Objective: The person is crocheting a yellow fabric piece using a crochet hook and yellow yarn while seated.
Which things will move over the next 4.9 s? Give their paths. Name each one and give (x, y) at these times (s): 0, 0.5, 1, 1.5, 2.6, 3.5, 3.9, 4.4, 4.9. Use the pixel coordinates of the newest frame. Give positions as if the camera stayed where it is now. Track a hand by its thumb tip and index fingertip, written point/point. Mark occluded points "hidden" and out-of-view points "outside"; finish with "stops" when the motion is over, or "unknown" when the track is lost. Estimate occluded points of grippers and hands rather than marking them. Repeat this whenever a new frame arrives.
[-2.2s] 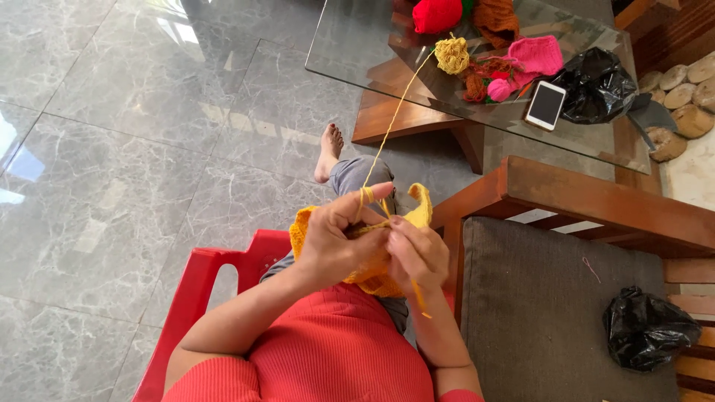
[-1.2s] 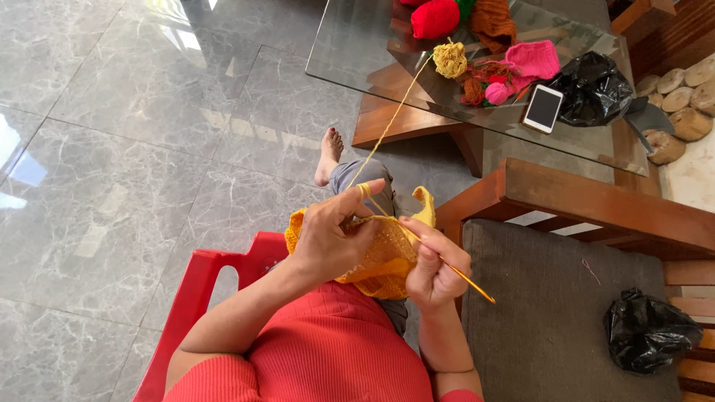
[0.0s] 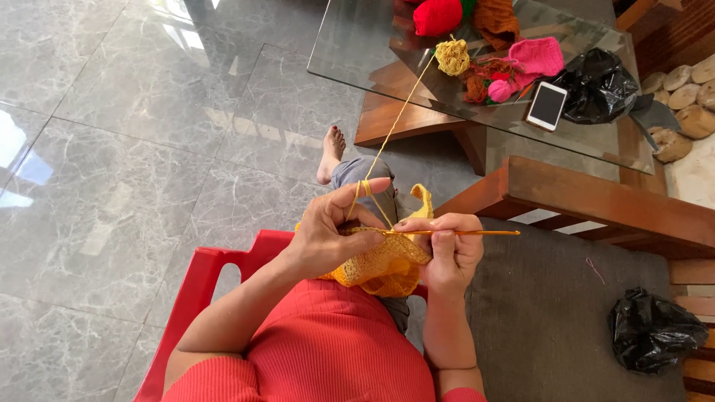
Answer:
orange crochet hook: (449, 232) (423, 251) (448, 230) (422, 263) (438, 247) (425, 252) (443, 243) (458, 242) (456, 239)
left hand: (383, 241)/(386, 182) (396, 238)/(389, 172) (385, 239)/(391, 190) (369, 222)/(380, 195) (389, 234)/(394, 199) (406, 235)/(399, 182) (399, 228)/(391, 175) (389, 229)/(388, 193) (388, 220)/(390, 202)
right hand: (447, 228)/(439, 227) (409, 236)/(406, 245) (456, 229)/(447, 222) (401, 243)/(400, 241) (422, 234)/(419, 228) (405, 230)/(405, 231) (432, 235)/(429, 223) (457, 240)/(450, 230) (456, 234)/(442, 227)

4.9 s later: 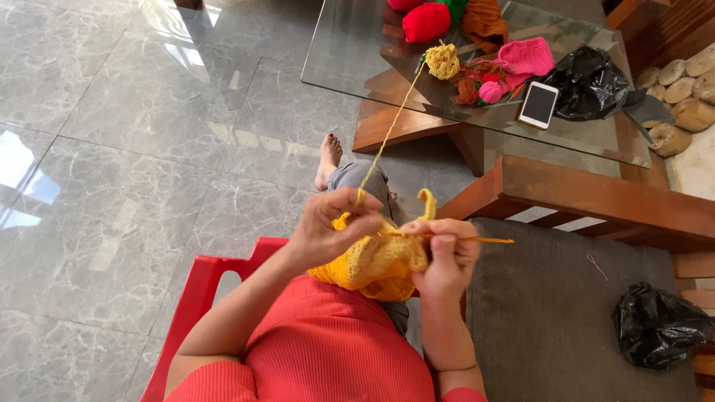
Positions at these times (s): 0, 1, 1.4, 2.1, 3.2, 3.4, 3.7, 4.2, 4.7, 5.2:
orange crochet hook: (447, 238) (422, 253) (429, 252) (433, 265) (431, 229) (437, 228) (445, 219) (445, 238) (437, 223) (434, 237)
left hand: (379, 222)/(381, 204) (395, 229)/(388, 184) (391, 229)/(385, 190) (386, 230)/(379, 187) (400, 230)/(388, 184) (392, 229)/(385, 183) (386, 226)/(385, 184) (371, 234)/(384, 200) (379, 225)/(369, 162) (384, 240)/(345, 159)
right hand: (447, 233)/(434, 227) (406, 235)/(406, 231) (417, 243)/(412, 238) (414, 250)/(412, 242) (423, 223)/(414, 214) (429, 221)/(420, 211) (447, 217)/(431, 214) (442, 244)/(428, 236) (437, 219)/(414, 218) (412, 226)/(399, 218)

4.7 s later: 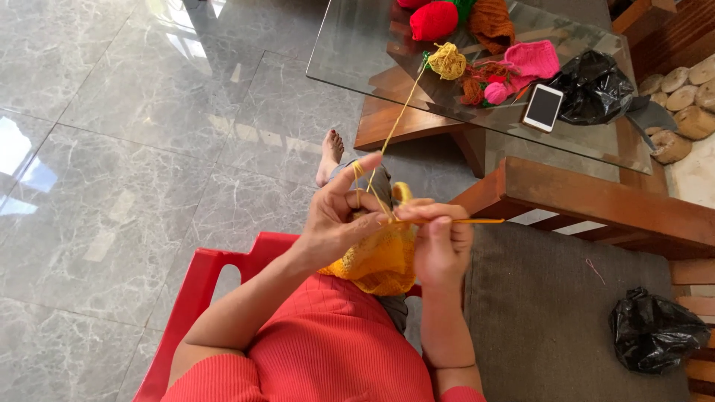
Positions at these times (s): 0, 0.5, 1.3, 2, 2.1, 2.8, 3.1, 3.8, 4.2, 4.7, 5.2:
orange crochet hook: (442, 221) (440, 236) (436, 246) (456, 222) (455, 223) (419, 252) (440, 270) (429, 236) (447, 244) (451, 263) (428, 242)
left hand: (385, 221)/(376, 158) (389, 237)/(353, 154) (391, 240)/(362, 148) (392, 243)/(385, 154) (391, 243)/(385, 156) (400, 236)/(387, 156) (389, 231)/(382, 161) (411, 231)/(399, 163) (406, 237)/(394, 160) (381, 230)/(381, 174) (405, 243)/(403, 182)
right hand: (443, 218)/(420, 216) (418, 224)/(404, 216) (415, 227)/(412, 217) (470, 219)/(451, 212) (469, 220)/(450, 212) (403, 233)/(407, 232) (426, 261)/(421, 245) (416, 221)/(418, 215) (435, 235)/(430, 224) (445, 254)/(432, 244) (413, 229)/(411, 222)

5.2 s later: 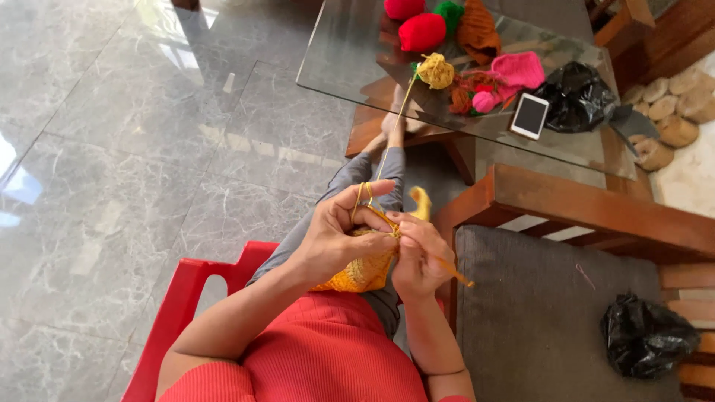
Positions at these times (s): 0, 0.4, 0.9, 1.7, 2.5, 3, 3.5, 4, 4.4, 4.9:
orange crochet hook: (419, 246) (417, 248) (439, 267) (436, 261) (432, 253) (425, 252) (440, 247) (443, 241) (439, 254) (403, 266)
yellow crocheted fabric piece: (360, 266) (359, 265) (352, 264) (347, 272) (348, 269) (357, 266) (359, 265) (358, 264) (360, 265) (355, 261)
left hand: (396, 246)/(392, 186) (386, 239)/(381, 175) (373, 241)/(377, 188) (359, 261)/(385, 214) (356, 248)/(385, 207) (389, 254)/(380, 174) (384, 255)/(386, 188) (375, 250)/(382, 189) (369, 248)/(379, 192) (367, 222)/(373, 176)
right hand: (403, 233)/(402, 225) (403, 237)/(401, 229) (435, 266)/(428, 250) (437, 267)/(422, 255) (434, 257)/(419, 246) (415, 239)/(406, 231) (443, 242)/(436, 230) (446, 237)/(432, 228) (427, 245)/(414, 238) (380, 246)/(376, 235)

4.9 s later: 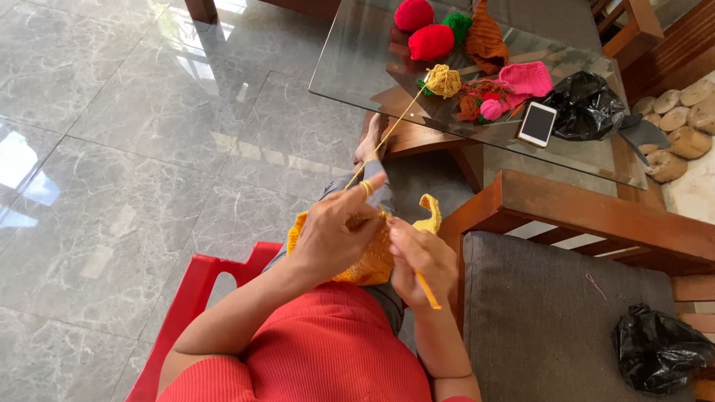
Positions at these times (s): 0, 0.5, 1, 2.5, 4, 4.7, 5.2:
orange crochet hook: (411, 261) (420, 265) (449, 255) (451, 262) (433, 262) (427, 271) (419, 270)
left hand: (377, 221)/(383, 175) (388, 234)/(389, 180) (378, 224)/(386, 194) (390, 233)/(379, 170) (386, 224)/(379, 173) (385, 228)/(377, 174) (381, 225)/(371, 168)
right hand: (389, 242)/(385, 231) (400, 246)/(400, 239) (441, 243)/(435, 240) (445, 255)/(437, 240) (422, 250)/(423, 236) (412, 257)/(413, 247) (401, 258)/(400, 246)

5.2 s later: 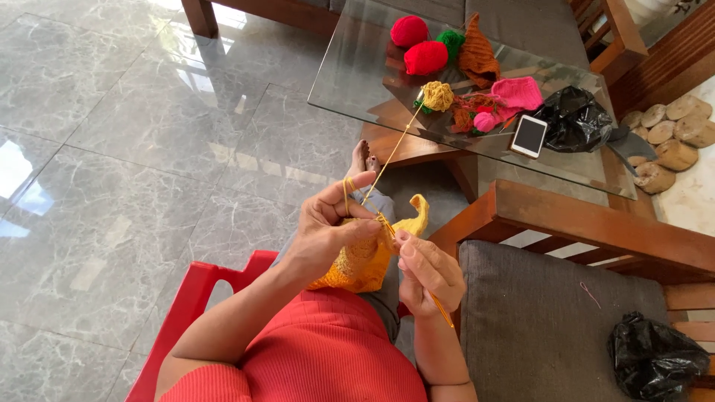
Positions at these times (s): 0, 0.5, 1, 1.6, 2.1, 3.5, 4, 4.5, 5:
orange crochet hook: (418, 271) (421, 277) (441, 237) (422, 247) (426, 264) (446, 273) (447, 263) (426, 245) (474, 239)
left hand: (381, 227)/(370, 172) (378, 226)/(372, 176) (388, 234)/(383, 182) (393, 237)/(378, 177) (385, 231)/(373, 174) (382, 237)/(382, 186) (374, 242)/(389, 208) (383, 246)/(393, 197) (379, 230)/(378, 187)
right hand: (400, 260)/(399, 248) (405, 266)/(403, 257) (444, 232)/(432, 227) (413, 241)/(411, 232) (412, 251)/(411, 241) (436, 271)/(434, 257) (436, 263)/(431, 259) (417, 244)/(409, 239) (464, 230)/(450, 228)

